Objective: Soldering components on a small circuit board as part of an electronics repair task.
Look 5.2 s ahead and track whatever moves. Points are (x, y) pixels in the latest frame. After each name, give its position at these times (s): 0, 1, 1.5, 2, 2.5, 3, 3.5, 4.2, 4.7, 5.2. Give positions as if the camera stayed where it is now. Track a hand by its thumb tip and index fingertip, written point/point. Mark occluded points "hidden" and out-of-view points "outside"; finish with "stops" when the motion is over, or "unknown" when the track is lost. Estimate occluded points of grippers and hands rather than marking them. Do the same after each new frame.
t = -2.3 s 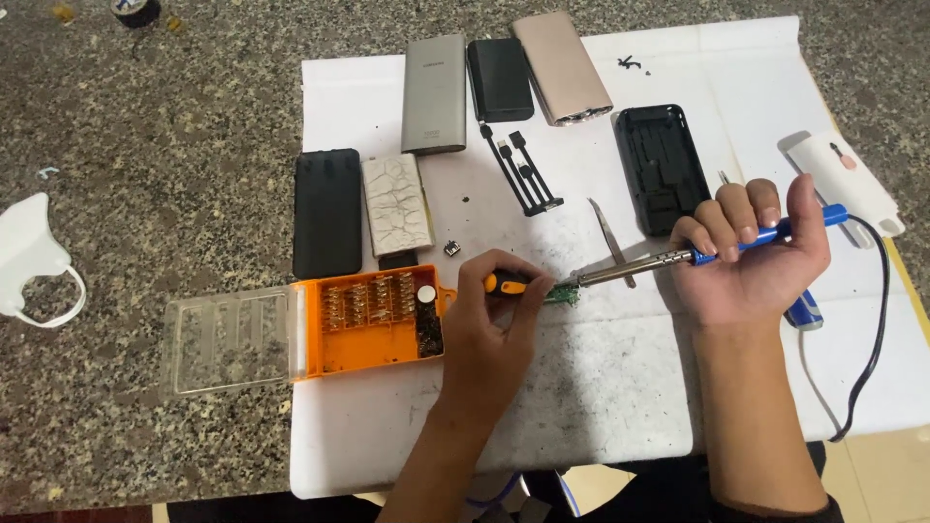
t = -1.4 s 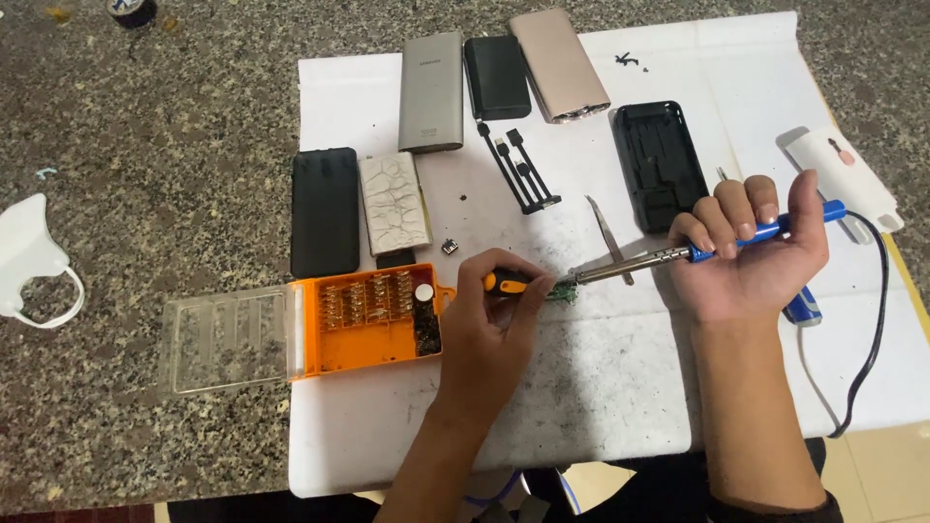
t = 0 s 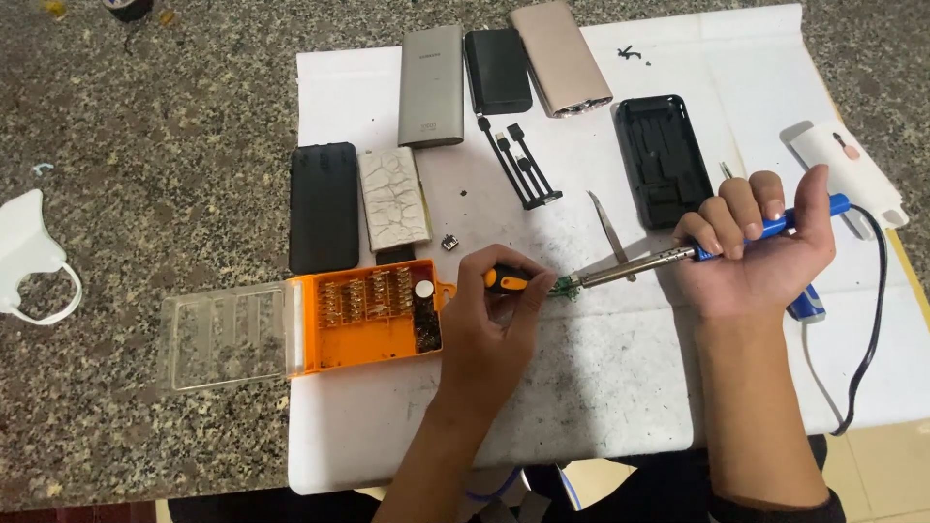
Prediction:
right hand: (818, 167)/(774, 221) (807, 166)/(766, 226) (806, 170)/(769, 226) (798, 167)/(767, 225) (795, 169)/(767, 224) (792, 168)/(766, 227) stops

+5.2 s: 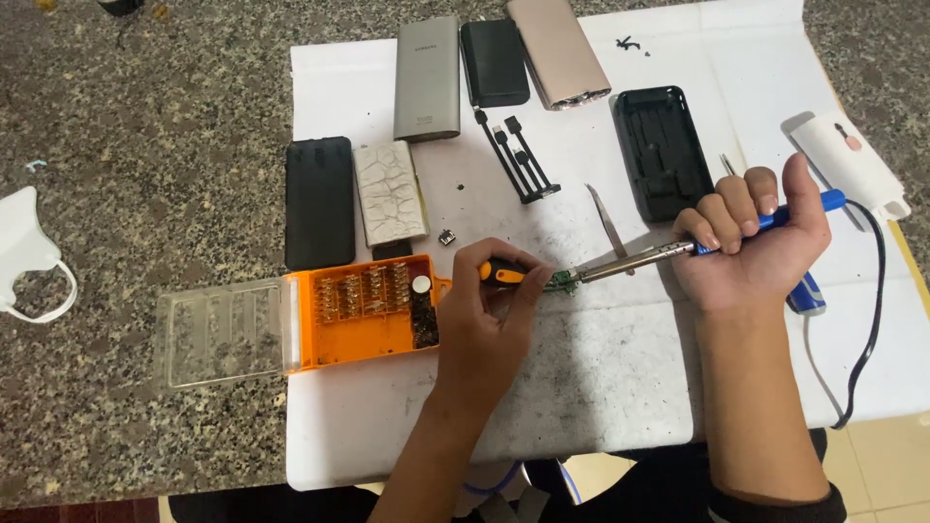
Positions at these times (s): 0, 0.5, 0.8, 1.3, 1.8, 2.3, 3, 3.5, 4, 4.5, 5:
orange and black screwdriver: (509, 275) (508, 274) (509, 274) (509, 274) (507, 274) (508, 274) (507, 273) (508, 274) (508, 274) (490, 275) (475, 272)
left hand: (547, 277)/(522, 256) (547, 276)/(523, 257) (548, 275)/(523, 255) (548, 276)/(524, 258) (547, 278)/(520, 257) (546, 277)/(522, 257) (546, 276)/(521, 255) (547, 277)/(520, 254) (547, 277)/(522, 256) (524, 270)/(498, 251) (505, 266)/(479, 244)

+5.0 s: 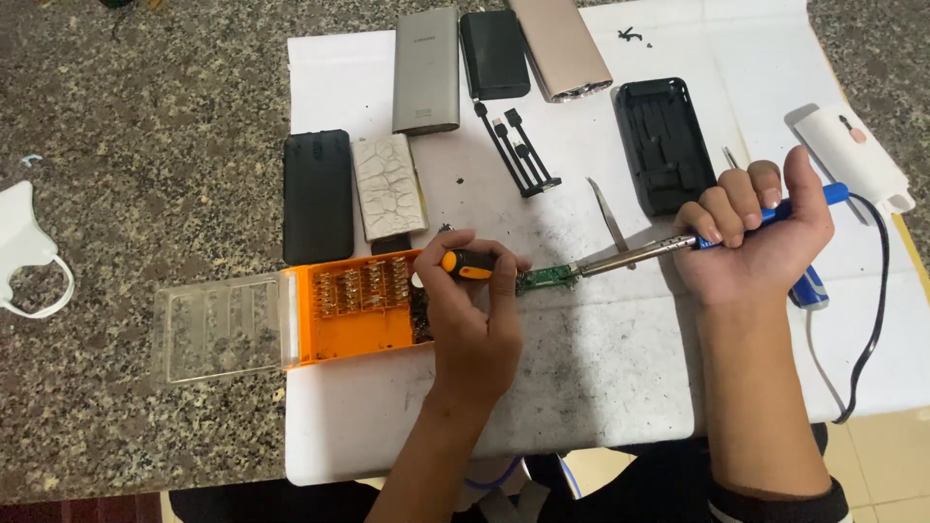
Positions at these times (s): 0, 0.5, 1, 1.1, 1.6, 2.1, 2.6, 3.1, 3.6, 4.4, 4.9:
orange and black screwdriver: (475, 267) (478, 268) (479, 266) (482, 265) (486, 265) (486, 266) (492, 264) (498, 266) (502, 267) stops
left hand: (506, 261)/(479, 239) (507, 262)/(481, 237) (511, 263)/(484, 237) (516, 263)/(488, 237) (521, 263)/(491, 236) (521, 263)/(491, 238) (530, 265)/(494, 237) (536, 268)/(503, 242) (539, 270)/(511, 244) stops
right hand: (790, 153)/(770, 208) (791, 151)/(772, 204) (801, 152)/(771, 206) (810, 149)/(770, 212) (807, 150)/(758, 212) (810, 150)/(759, 214) (805, 151)/(759, 214) (795, 152)/(758, 216) (785, 154)/(756, 213) stops

